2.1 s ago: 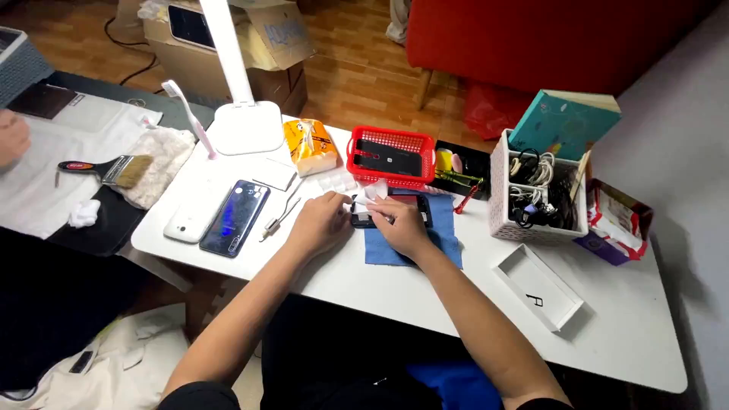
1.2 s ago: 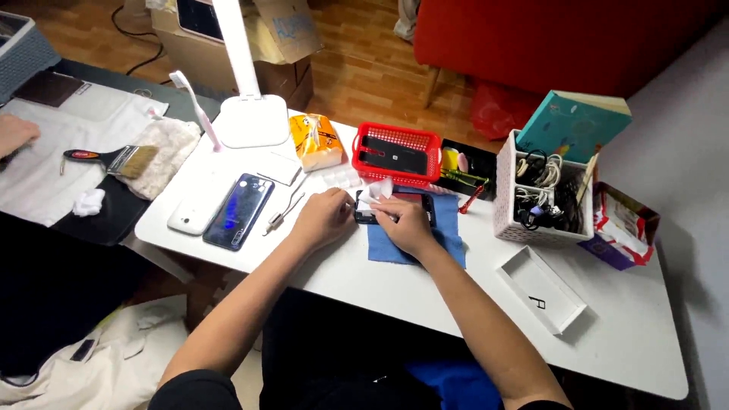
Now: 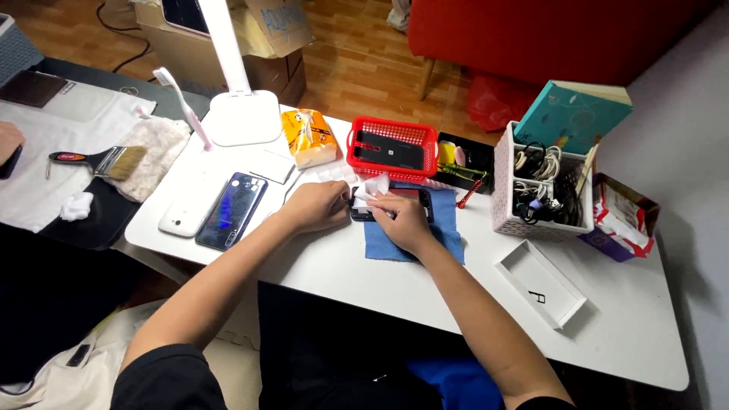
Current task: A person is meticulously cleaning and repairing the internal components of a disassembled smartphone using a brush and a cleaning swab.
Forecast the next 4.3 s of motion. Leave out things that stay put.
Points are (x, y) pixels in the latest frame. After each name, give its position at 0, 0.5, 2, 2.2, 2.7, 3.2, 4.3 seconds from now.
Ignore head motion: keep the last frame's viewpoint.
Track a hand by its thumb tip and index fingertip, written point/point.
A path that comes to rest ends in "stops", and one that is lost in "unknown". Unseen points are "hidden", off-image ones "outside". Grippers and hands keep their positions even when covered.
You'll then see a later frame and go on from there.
left hand: (343, 211)/(345, 199) (341, 212)/(345, 199) (342, 215)/(345, 201) (334, 208)/(337, 204) (342, 212)/(342, 207) (359, 211)/(350, 225) (359, 216)/(351, 229)
right hand: (375, 209)/(366, 202) (376, 209)/(368, 202) (374, 208)/(366, 202) (374, 208)/(366, 202) (373, 208)/(366, 202) (377, 204)/(371, 198) (353, 238)/(354, 195)

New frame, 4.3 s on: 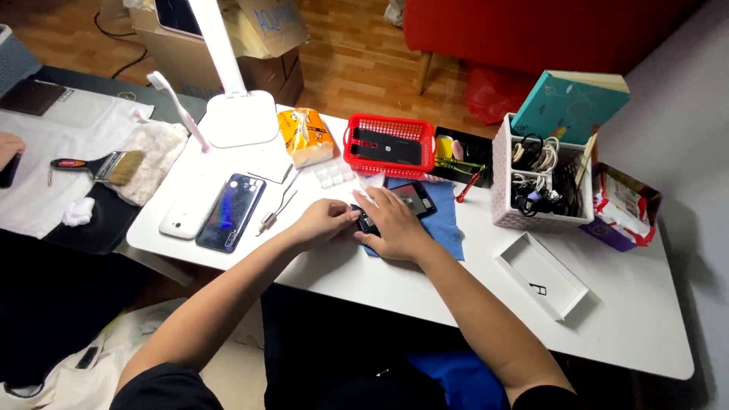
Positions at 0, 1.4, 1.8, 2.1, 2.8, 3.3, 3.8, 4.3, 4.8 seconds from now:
white cleaning tissue: (371, 184) (371, 189) (375, 193) (397, 189) (400, 189) (402, 194) (387, 197) (389, 188) (393, 195)
left hand: (360, 214)/(353, 227) (352, 228)/(350, 220) (356, 235)/(358, 223) stops
right hand: (355, 237)/(355, 194) (372, 215)/(362, 203) (378, 217)/(370, 213) (402, 208)/(391, 208) (400, 204)/(396, 207) (402, 215)/(396, 218) (391, 219)/(383, 221) (389, 202)/(386, 195) (391, 218)/(392, 224)

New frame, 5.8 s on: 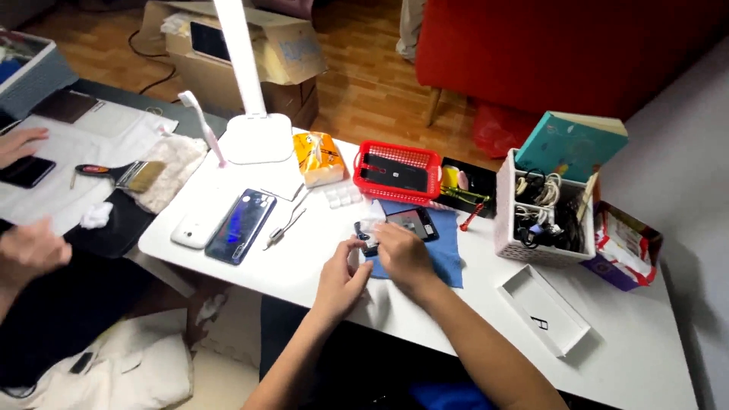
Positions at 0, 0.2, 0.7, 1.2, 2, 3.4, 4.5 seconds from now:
disassembled black smartphone: (396, 231) (396, 231) (396, 231) (396, 231) (396, 231) (372, 258) (409, 283)
white cleaning tissue: (371, 219) (358, 235) (306, 218) (215, 283) (194, 306) (198, 314) (198, 314)
blue microfiber cloth: (412, 245) (412, 245) (412, 245) (412, 245) (412, 245) (411, 247) (405, 294)
left hand: (369, 264)/(363, 248) (375, 265)/(354, 230) (312, 231)/(321, 238) (264, 311)/(225, 292) (224, 325)/(216, 336) (380, 295)/(358, 274) (387, 264)/(365, 287)
right hand: (383, 240)/(371, 232) (377, 243)/(369, 238) (387, 229)/(386, 235) (383, 230)/(382, 235) (381, 231)/(379, 235) (405, 304)/(417, 266) (408, 346)/(406, 322)

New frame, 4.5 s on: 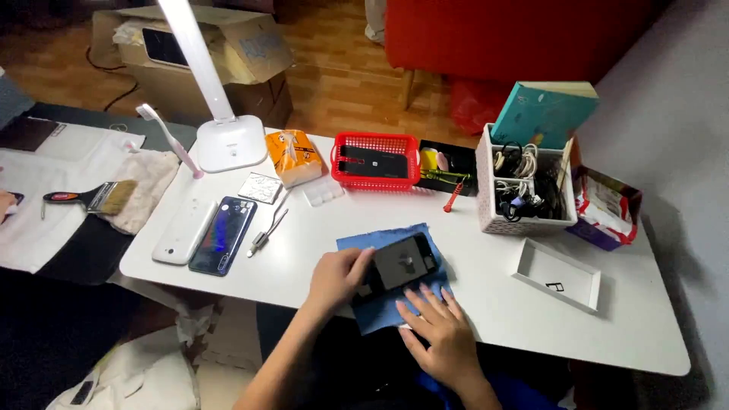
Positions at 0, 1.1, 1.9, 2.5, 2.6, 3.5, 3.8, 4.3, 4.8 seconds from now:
pink and white toothbrush: (172, 139) (332, 277) (393, 293) (376, 282) (379, 285) (385, 280) (396, 274) (398, 273) (407, 283)
left hand: (372, 251)/(352, 276) (403, 356)/(382, 357) (366, 286)/(366, 277) (364, 298)/(362, 301) (365, 301)/(363, 304) (364, 308)/(360, 308) stops
right hand: (401, 327)/(396, 305) (414, 323)/(413, 303) (415, 302)/(404, 280) (395, 292)/(374, 282) (397, 291)/(377, 283) (399, 288)/(379, 277) (411, 285)/(394, 273) (411, 286)/(397, 270) (430, 310)/(418, 281)

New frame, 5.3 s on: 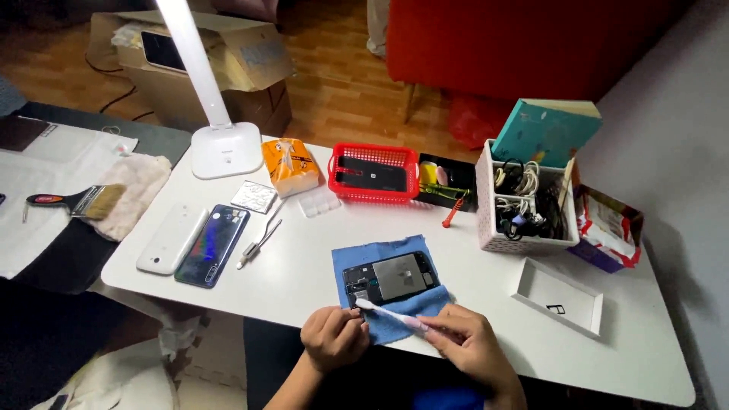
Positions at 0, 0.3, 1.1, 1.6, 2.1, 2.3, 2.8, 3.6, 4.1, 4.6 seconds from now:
right hand: (427, 333)/(415, 317) (419, 328)/(409, 312) (421, 332)/(409, 318) (414, 332)/(403, 311) (414, 338)/(403, 316) (415, 332)/(405, 308) (417, 335)/(407, 312) (431, 338)/(422, 317) (438, 337)/(429, 317) (441, 336)/(432, 320)

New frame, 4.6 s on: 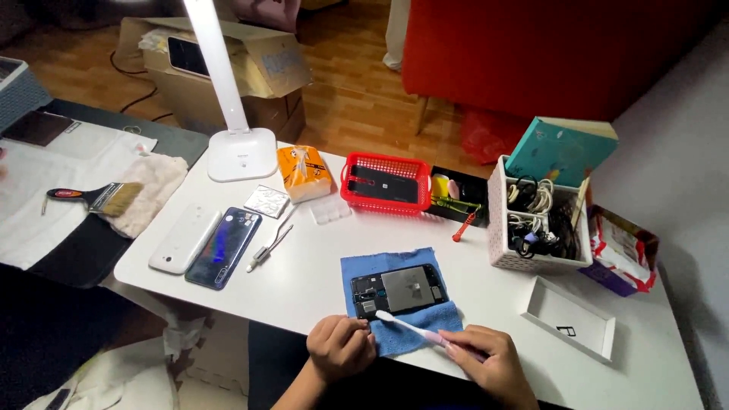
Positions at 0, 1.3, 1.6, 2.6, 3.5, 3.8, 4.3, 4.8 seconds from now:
pink and white toothbrush: (421, 331) (422, 327) (420, 329) (428, 314) stops
right hand: (447, 350)/(439, 333) (443, 345)/(437, 326) (443, 346)/(435, 331) (450, 336)/(444, 319) stops

